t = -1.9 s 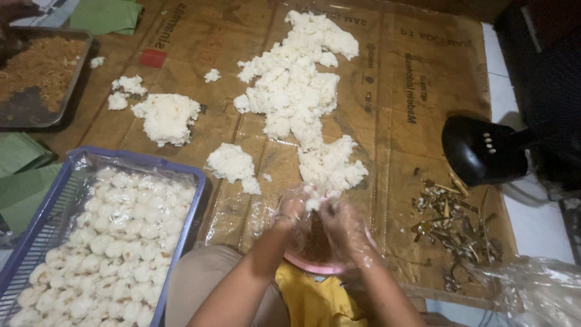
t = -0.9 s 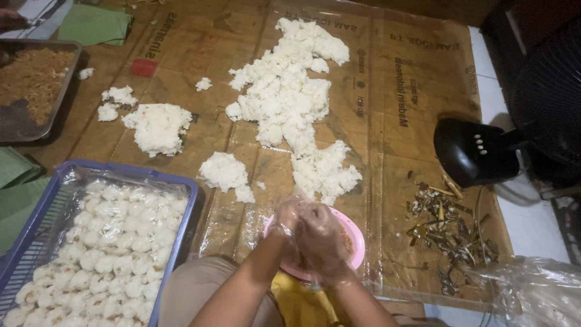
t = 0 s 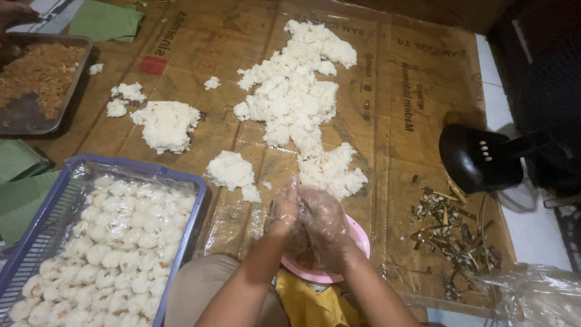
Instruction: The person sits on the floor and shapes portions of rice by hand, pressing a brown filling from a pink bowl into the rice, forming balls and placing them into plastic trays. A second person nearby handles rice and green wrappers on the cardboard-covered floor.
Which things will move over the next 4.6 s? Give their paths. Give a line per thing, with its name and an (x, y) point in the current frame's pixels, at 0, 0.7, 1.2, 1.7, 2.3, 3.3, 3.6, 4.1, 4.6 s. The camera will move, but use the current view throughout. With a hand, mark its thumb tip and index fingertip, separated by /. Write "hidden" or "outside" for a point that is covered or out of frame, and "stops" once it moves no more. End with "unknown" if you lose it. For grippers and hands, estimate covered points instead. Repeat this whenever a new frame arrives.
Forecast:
white rice ball: (300, 202) (302, 205) (327, 203) (112, 202) hidden hidden hidden hidden hidden
left hand: (294, 179)/(298, 184) (294, 186)/(301, 193) (328, 196)/(326, 195) (127, 198)/(124, 195) (173, 191)/(139, 190) (300, 184)/(313, 197) (307, 187)/(308, 183) (311, 202)/(320, 197) (310, 208)/(314, 194)
right hand: (300, 204)/(295, 189) (307, 209)/(301, 199) (350, 187)/(349, 183) (367, 202)/(370, 197) (359, 197)/(365, 192) (301, 216)/(304, 196) (318, 228)/(319, 229) (322, 211)/(321, 208) (337, 226)/(331, 226)

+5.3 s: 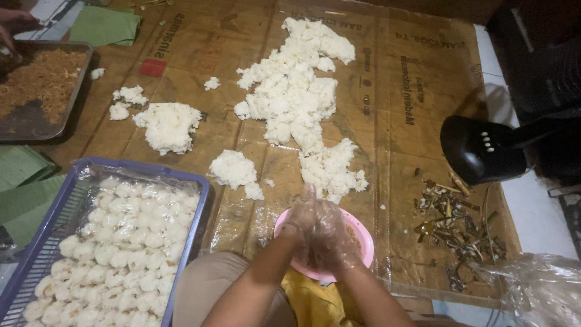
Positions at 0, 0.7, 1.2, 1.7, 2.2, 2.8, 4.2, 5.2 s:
white rice ball: (313, 209) (308, 196) (304, 195) (309, 192) (319, 200) (322, 208) (314, 193) (329, 214)
left hand: (312, 184)/(324, 200) (307, 184)/(300, 182) (295, 176)/(304, 190) (307, 189)/(303, 170) (310, 177)/(318, 184) (319, 183)/(325, 189) (309, 180)/(312, 178) (336, 202)/(340, 195)
right hand: (311, 212)/(304, 205) (317, 198)/(314, 194) (327, 201)/(325, 203) (331, 211)/(327, 209) (331, 202)/(328, 197) (327, 201)/(326, 195) (319, 194)/(316, 182) (339, 208)/(338, 205)

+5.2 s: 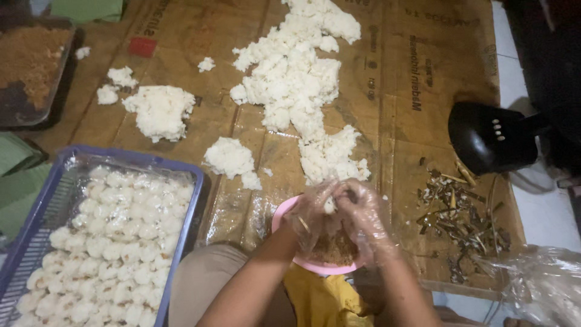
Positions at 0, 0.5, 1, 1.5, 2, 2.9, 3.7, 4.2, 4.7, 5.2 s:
white rice ball: (330, 205) (319, 194) (323, 198) (320, 202) (310, 192) (315, 189) (341, 187) (159, 218) hidden hidden
left hand: (337, 193)/(341, 186) (321, 177)/(326, 185) (331, 186)/(330, 187) (330, 188)/(329, 188) (311, 174)/(320, 184) (298, 176)/(316, 177) (345, 182)/(343, 171) (173, 212)/(167, 208) (289, 182)/(276, 162) (313, 183)/(304, 174)
right hand: (340, 199)/(339, 196) (353, 200)/(351, 195) (333, 191)/(335, 180) (330, 189)/(331, 185) (386, 190)/(392, 182) (301, 205)/(314, 172) (354, 175)/(360, 164) (377, 180)/(379, 168) (368, 172)/(365, 171) (360, 182)/(361, 183)

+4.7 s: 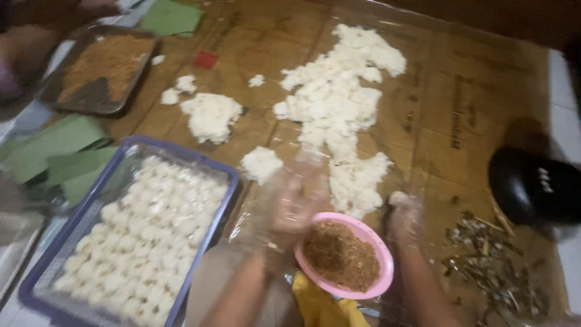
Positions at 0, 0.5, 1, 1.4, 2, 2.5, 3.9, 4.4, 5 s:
white rice ball: (398, 198) (391, 208) (334, 213) (332, 206) (337, 214) (340, 212) (340, 210) (327, 215) (367, 231)
left hand: (315, 196)/(305, 175) (337, 203)/(329, 193) (335, 193)/(345, 199) (331, 192)/(332, 192) (334, 209)/(339, 202) (336, 208)/(342, 197) (331, 192)/(337, 201) (331, 198)/(329, 202) (363, 229)/(369, 221)
right hand: (395, 202)/(391, 201) (385, 212)/(386, 212) (332, 218)/(336, 204) (354, 247)/(356, 239) (351, 226)/(344, 227) (351, 218)/(349, 212) (355, 197)/(341, 198) (328, 222)/(327, 218) (372, 204)/(375, 203)

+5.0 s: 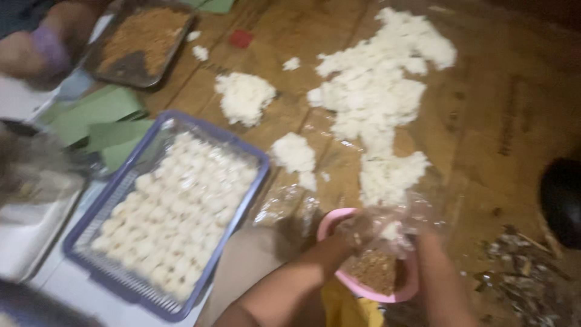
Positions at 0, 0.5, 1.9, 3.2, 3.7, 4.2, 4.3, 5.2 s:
white rice ball: (392, 233) (201, 177) hidden hidden hidden hidden hidden hidden
white rice ball: hidden hidden (420, 209) (360, 214) (364, 212) (352, 213) (353, 214) (358, 215)
left hand: (388, 231)/(395, 223) (219, 180)/(218, 171) (359, 194)/(355, 193) (356, 201)/(364, 202) (363, 206)/(369, 200) (356, 193)/(362, 214) (355, 192)/(359, 216) (359, 216)/(353, 204)
right hand: (398, 204)/(401, 204) (414, 235)/(421, 227) (411, 205)/(408, 203) (375, 223)/(372, 222) (385, 222)/(381, 212) (331, 244)/(344, 211) (336, 246)/(350, 209) (372, 208)/(366, 208)

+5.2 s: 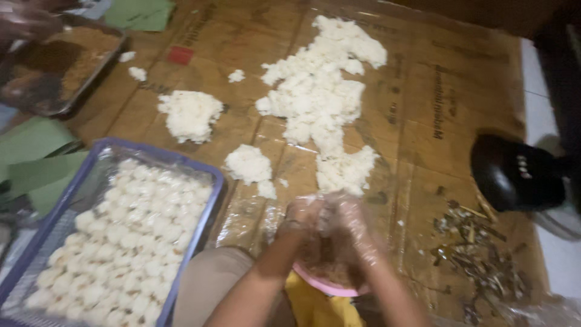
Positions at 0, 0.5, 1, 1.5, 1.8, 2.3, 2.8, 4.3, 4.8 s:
white rice ball: (323, 213) (245, 174) (161, 206) hidden hidden hidden hidden hidden hidden
white rice ball: hidden hidden hidden hidden (377, 202) (314, 205) (324, 203) (325, 209) (318, 208)
left hand: (325, 215)/(319, 204) (257, 170)/(262, 163) (196, 199)/(173, 192) (338, 204)/(333, 194) (317, 191)/(313, 188) (312, 184)/(333, 197) (324, 196)/(322, 191) (323, 194)/(324, 213) (314, 185)/(315, 197)
right hand: (333, 205)/(328, 206) (363, 206)/(364, 205) (378, 198)/(378, 189) (364, 202)/(363, 194) (368, 207)/(370, 204) (306, 232)/(305, 209) (320, 241)/(322, 239) (330, 199)/(326, 204) (316, 209)/(311, 202)

